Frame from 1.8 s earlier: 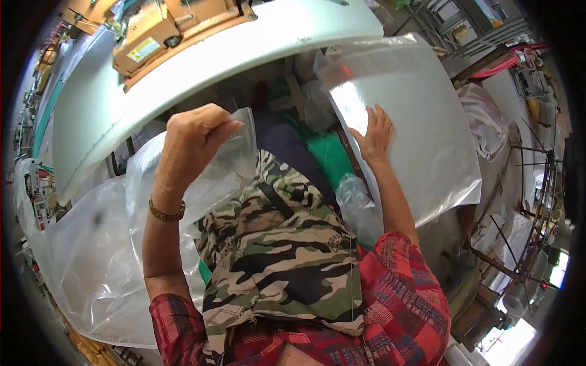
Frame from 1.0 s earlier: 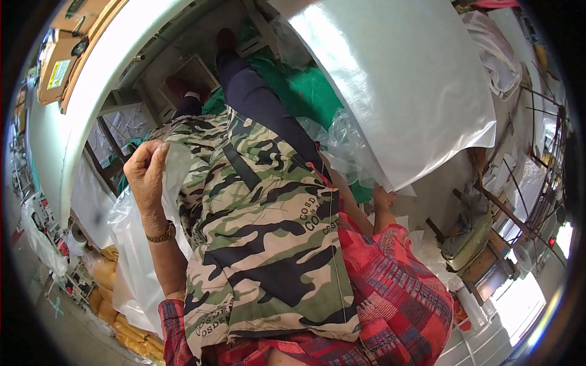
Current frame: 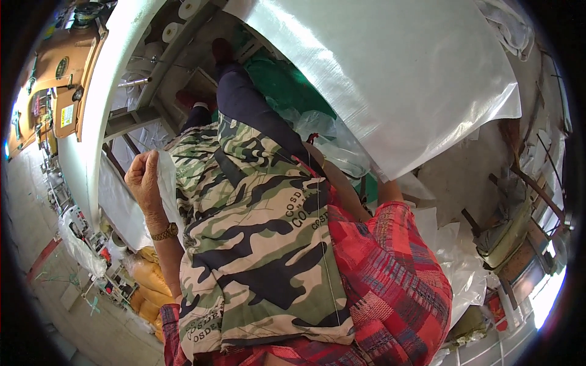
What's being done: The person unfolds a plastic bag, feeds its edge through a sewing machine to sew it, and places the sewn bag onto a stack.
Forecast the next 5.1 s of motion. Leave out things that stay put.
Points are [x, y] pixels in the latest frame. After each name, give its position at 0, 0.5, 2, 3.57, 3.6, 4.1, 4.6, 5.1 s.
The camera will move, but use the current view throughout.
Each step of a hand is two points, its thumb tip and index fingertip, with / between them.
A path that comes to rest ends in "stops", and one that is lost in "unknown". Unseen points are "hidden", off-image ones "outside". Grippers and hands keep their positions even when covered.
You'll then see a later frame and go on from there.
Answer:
large translucent plastic bag: [168, 188] [164, 195] [147, 228] [135, 246] [135, 246] [126, 242] [126, 238] [142, 246]
clear plastic sheet: [337, 145] [282, 79] [163, 100] [114, 71] [115, 72] [131, 37] [98, 83] [112, 103]
left hand: [153, 153]/[155, 156] [146, 159]/[149, 162] [81, 203]/[86, 202] [82, 237]/[74, 241] [83, 236]/[75, 237] [67, 220]/[65, 217] [60, 230]/[59, 228] [68, 224]/[72, 237]
right hand: [365, 155]/[370, 152] [273, 95]/[284, 100] [188, 43]/[189, 44] [82, 259]/[79, 254] [81, 259]/[78, 253] [62, 243]/[48, 244] unknown

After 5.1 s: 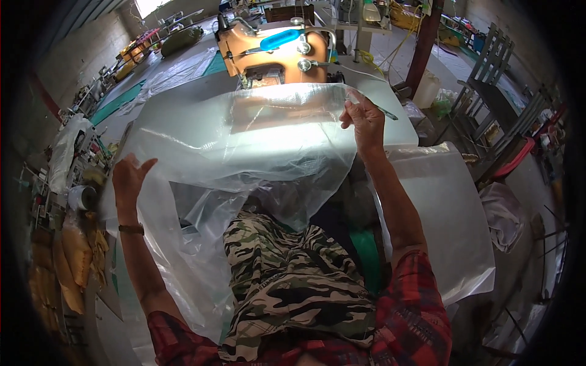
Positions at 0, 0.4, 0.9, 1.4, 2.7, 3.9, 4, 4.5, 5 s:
large translucent plastic bag: [188, 256] [193, 285] [178, 274] [182, 272] [214, 262] [242, 208] [241, 203] [244, 201] [262, 193]
clear plastic sheet: [261, 146] [237, 162] [260, 203] [267, 215] [277, 175] [317, 214] [320, 214] [304, 179] [333, 213]
left hand: [146, 154]/[131, 162] [258, 253]/[278, 249] [281, 183]/[272, 181] [283, 177]/[274, 179] [247, 122]/[246, 121] [189, 98]/[186, 95] [194, 90]/[191, 87] [202, 74]/[199, 67] [234, 77]/[225, 78]
right hand: [348, 102]/[348, 91] [283, 119]/[277, 105] [286, 191]/[277, 191] [287, 184]/[279, 180] [273, 181]/[270, 170] [308, 164]/[315, 170] [307, 168]/[311, 177] [315, 195]/[315, 201] [323, 171]/[336, 162]

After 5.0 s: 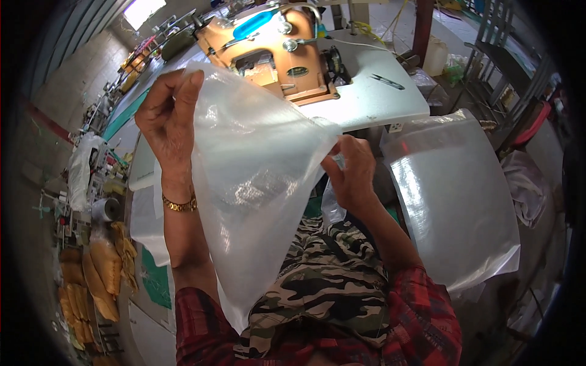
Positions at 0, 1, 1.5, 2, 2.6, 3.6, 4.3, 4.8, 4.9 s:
large translucent plastic bag: [252, 188] [259, 188] [261, 220] [266, 235] [256, 229] [259, 227] [259, 236] [258, 242] [257, 241]
clear plastic sheet: [331, 201] [344, 206] [327, 182] hidden hidden hidden hidden hidden hidden
left hand: [200, 77]/[192, 79] [215, 93]/[205, 89] [271, 121]/[267, 127] [292, 147]/[292, 153] [286, 129]/[283, 137] [287, 126]/[281, 133] [283, 126]/[283, 145] [286, 133]/[282, 149] [281, 132]/[278, 140]
right hand: [321, 156]/[335, 144] [322, 139]/[327, 129] [328, 203]/[333, 203] [302, 156]/[298, 153] [290, 154]/[297, 167] [291, 144]/[302, 158] [302, 155]/[295, 128] [304, 160]/[295, 136] [310, 166]/[302, 143]

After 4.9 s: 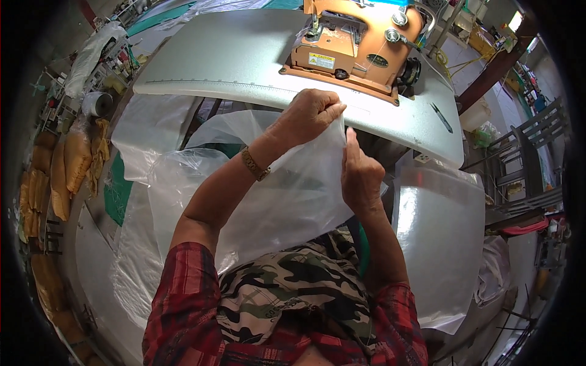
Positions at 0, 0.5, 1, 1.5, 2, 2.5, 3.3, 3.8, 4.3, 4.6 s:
large translucent plastic bag: [261, 206] [270, 197] [258, 189] [254, 179] [273, 137] [271, 129] [264, 130] [267, 120] stops
clear plastic sheet: hidden hidden hidden hidden [361, 156] [352, 151] [330, 155] [332, 150] [331, 150] [327, 157]
left hand: [342, 108]/[333, 113] [354, 112]/[345, 112] [344, 92]/[337, 105] [338, 82]/[327, 96] [321, 55]/[321, 62] [307, 55]/[299, 62] [306, 39]/[305, 44] [307, 36]/[305, 40] [309, 32]/[306, 36] [302, 33]/[297, 26]
right hand: [348, 154]/[354, 129] [351, 124]/[347, 138] [347, 113]/[349, 99] [335, 104]/[340, 88] [332, 77]/[329, 64] [320, 60]/[319, 53] [318, 48]/[320, 46] [318, 50]/[316, 45] stops

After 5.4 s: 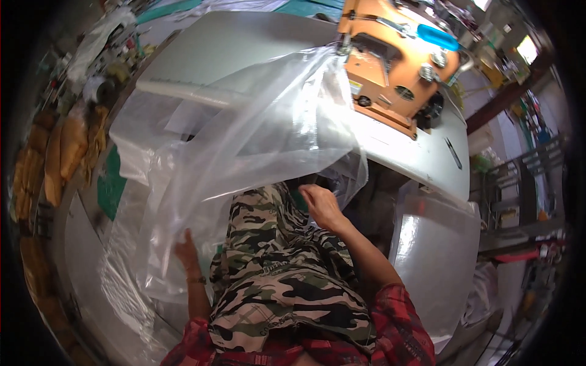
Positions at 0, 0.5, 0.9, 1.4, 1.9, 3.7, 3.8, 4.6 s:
large translucent plastic bag: [229, 160] [185, 113] [199, 161] [205, 166] [205, 163] [210, 192] [210, 193] [205, 194]
clear plastic sheet: [348, 169] [348, 169] [348, 169] [348, 169] [348, 169] [315, 219] [315, 219] [321, 218]
right hand: [303, 192]/[302, 188] [204, 129]/[183, 122] [238, 255]/[232, 246] [259, 167]/[247, 153] [252, 169]/[241, 164] [325, 219]/[320, 218] [321, 219]/[316, 219] [286, 241]/[291, 242]

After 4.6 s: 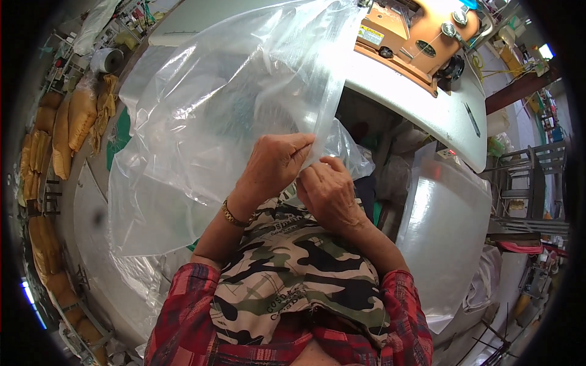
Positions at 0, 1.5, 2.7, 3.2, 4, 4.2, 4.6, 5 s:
large translucent plastic bag: [220, 124] [200, 97] [202, 119] [202, 113] [207, 84] [211, 74] [218, 79] [230, 82]
left hand: [308, 148]/[311, 138] [270, 128]/[275, 121] [286, 121]/[281, 115] [274, 121]/[277, 107] [269, 113]/[276, 99] [267, 114]/[275, 101] [279, 120]/[286, 108] [299, 137]/[310, 124]
right hand: [303, 179]/[309, 180] [296, 120]/[297, 118] [304, 101]/[303, 92] [304, 88]/[306, 82] [314, 72]/[327, 61] [323, 65]/[337, 53] [336, 45]/[349, 35] [346, 38]/[356, 51]

